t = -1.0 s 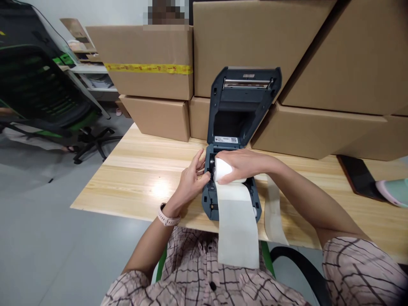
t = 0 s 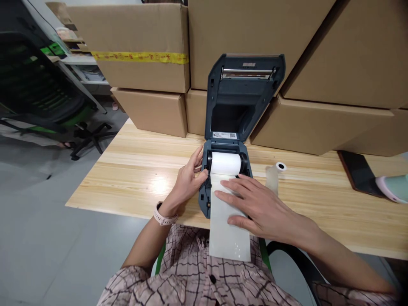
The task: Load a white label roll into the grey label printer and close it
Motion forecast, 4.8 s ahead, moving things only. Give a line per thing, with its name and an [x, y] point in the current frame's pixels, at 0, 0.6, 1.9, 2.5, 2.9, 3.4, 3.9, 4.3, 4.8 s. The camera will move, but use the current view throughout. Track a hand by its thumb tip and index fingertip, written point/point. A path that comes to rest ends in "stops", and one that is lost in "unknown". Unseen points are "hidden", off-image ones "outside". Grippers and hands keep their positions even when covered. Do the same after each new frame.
grey label printer's hinged lid: [241, 95] [241, 95] [231, 173] [233, 173] [230, 174] [229, 176] [239, 160] [242, 98] [240, 95]
left hand: [207, 170]/[203, 144] [234, 219]/[245, 196] [198, 211]/[208, 200] [225, 235]/[212, 249] [221, 234]/[205, 249] [204, 211]/[195, 183] [186, 202]/[193, 163] [189, 123]/[197, 97] [203, 119]/[200, 99]
right hand: [226, 221]/[216, 196] [299, 129]/[298, 106] [248, 213]/[240, 197] [252, 210]/[239, 192] [225, 214]/[231, 196] [244, 220]/[263, 187] [271, 224]/[285, 165] [272, 97]/[288, 58] [258, 91]/[290, 40]

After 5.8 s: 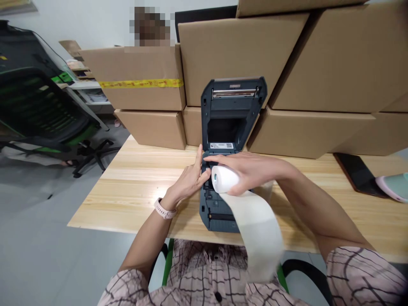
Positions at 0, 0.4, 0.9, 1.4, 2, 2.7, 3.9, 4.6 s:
grey label printer's hinged lid: [231, 112] [231, 112] [231, 112] [231, 112] [231, 112] [231, 112] [230, 186] [229, 184]
wide white label roll: [226, 178] [276, 145] [258, 155] stops
small white label roll: [279, 174] [279, 174] [279, 174] [296, 188] [221, 181] [224, 179] stops
left hand: [211, 169]/[201, 144] [211, 170]/[201, 143] [211, 170]/[203, 143] [211, 170]/[204, 145] [211, 170]/[203, 146] [214, 170]/[205, 148] [221, 241]/[219, 235] [226, 232]/[215, 211]
right hand: [230, 190]/[204, 158] [267, 147]/[273, 113] [263, 154]/[265, 134] [305, 199]/[274, 187] [221, 186]/[213, 180] [235, 278]/[221, 222] [259, 243]/[239, 213] [258, 234]/[238, 208]

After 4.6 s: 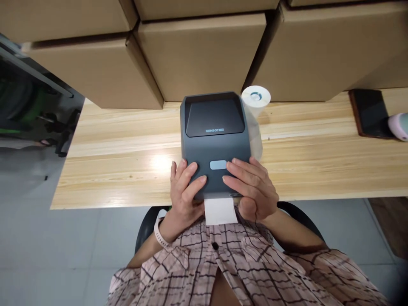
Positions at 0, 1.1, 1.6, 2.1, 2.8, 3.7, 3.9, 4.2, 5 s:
grey label printer's hinged lid: [215, 146] [215, 147] [219, 103] [207, 9] [207, 5] stops
wide white label roll: [254, 102] [254, 102] [254, 102] [254, 102] [254, 102] [254, 102] [254, 102] [254, 102] [205, 131]
small white label roll: [210, 141] [210, 141] [210, 141] [210, 141] [209, 137] [284, 125] [280, 127] stops
left hand: [213, 198]/[199, 181] [213, 207]/[201, 222] [167, 165]/[178, 183] [189, 141]/[178, 142] [190, 144]/[187, 123] [190, 144]/[186, 121] stops
right hand: [246, 203]/[223, 178] [211, 195]/[211, 178] [239, 194]/[247, 134] unknown

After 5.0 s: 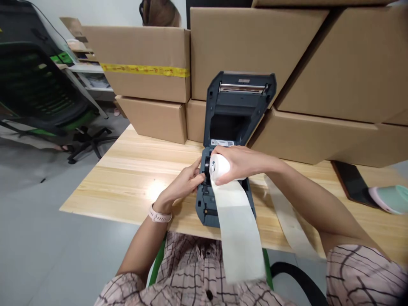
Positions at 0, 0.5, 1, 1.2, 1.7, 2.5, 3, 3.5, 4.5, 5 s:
grey label printer's hinged lid: [237, 107] [237, 107] [237, 107] [237, 107] [237, 105] [227, 182] stops
left hand: [206, 176]/[208, 156] [206, 176]/[207, 156] [203, 173]/[200, 151] [228, 212]/[236, 181] [234, 234]/[243, 206] [208, 219]/[221, 196] [205, 208]/[220, 202] [224, 242]/[208, 268] [210, 222]/[194, 188] [204, 220]/[194, 189]
right hand: [218, 183]/[214, 162] [216, 184]/[210, 167] [227, 240]/[214, 204] [238, 251]/[220, 210] [283, 73]/[269, 64] [252, 235]/[244, 200] [260, 221]/[241, 205] [259, 214]/[242, 208] [246, 229]/[251, 195] [257, 232]/[260, 196]

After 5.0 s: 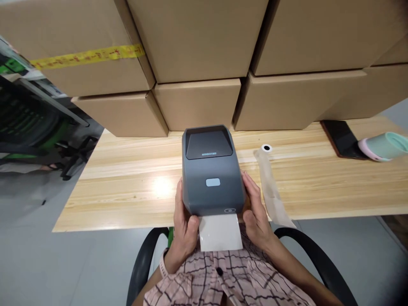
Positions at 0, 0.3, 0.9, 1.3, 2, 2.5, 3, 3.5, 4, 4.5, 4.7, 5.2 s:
grey label printer's hinged lid: [211, 169] [211, 168] [205, 94] [201, 84] stops
wide white label roll: [207, 156] [207, 156] [207, 156] [207, 156] [212, 155] [242, 133] stops
small white label roll: [265, 150] [265, 150] [265, 150] [265, 150] [265, 150] [265, 150] [266, 151] [211, 160] [205, 160] stops
left hand: [193, 212]/[179, 183] [190, 217]/[180, 183] [184, 147]/[178, 129] [196, 165]/[184, 138] [189, 169]/[183, 140] [188, 169]/[184, 140] [188, 169]/[183, 140] [189, 169]/[183, 141] [190, 169]/[184, 141] [189, 169]/[184, 140] [190, 169]/[184, 141] [194, 166]/[184, 141]
right hand: [245, 213]/[245, 176] [246, 219]/[246, 176] [231, 114]/[244, 53] [213, 95]/[222, 29] [220, 171]/[187, 130] [236, 142]/[234, 111] [269, 160]/[254, 145] [206, 166]/[198, 154] [212, 192]/[200, 178] [221, 210]/[204, 206] [229, 208]/[214, 207] [231, 210]/[211, 208]

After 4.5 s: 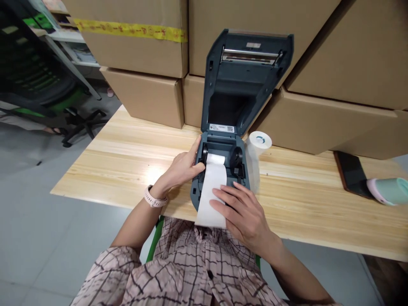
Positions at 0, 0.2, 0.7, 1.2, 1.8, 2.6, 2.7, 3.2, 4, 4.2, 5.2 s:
grey label printer's hinged lid: [242, 82] [242, 82] [242, 82] [242, 82] [240, 83] [227, 167] [226, 169] [227, 169] [227, 169] [232, 166] [243, 82]
left hand: [200, 164]/[201, 136] [201, 165]/[201, 136] [206, 163]/[200, 136] [222, 199]/[230, 169] [214, 233]/[224, 230] [199, 197]/[221, 186] [202, 197]/[221, 186] [215, 228]/[212, 256] [218, 228]/[210, 247] [179, 205]/[184, 226] [213, 163]/[201, 134]
right hand: [226, 211]/[211, 204] [234, 212]/[221, 207] [235, 214]/[219, 207] [225, 233]/[220, 213] [312, 8]/[267, 23] [257, 216]/[235, 198] [256, 215]/[234, 199] [253, 214]/[235, 197] [229, 209]/[228, 199] [254, 222]/[271, 186] [247, 92]/[271, 37]

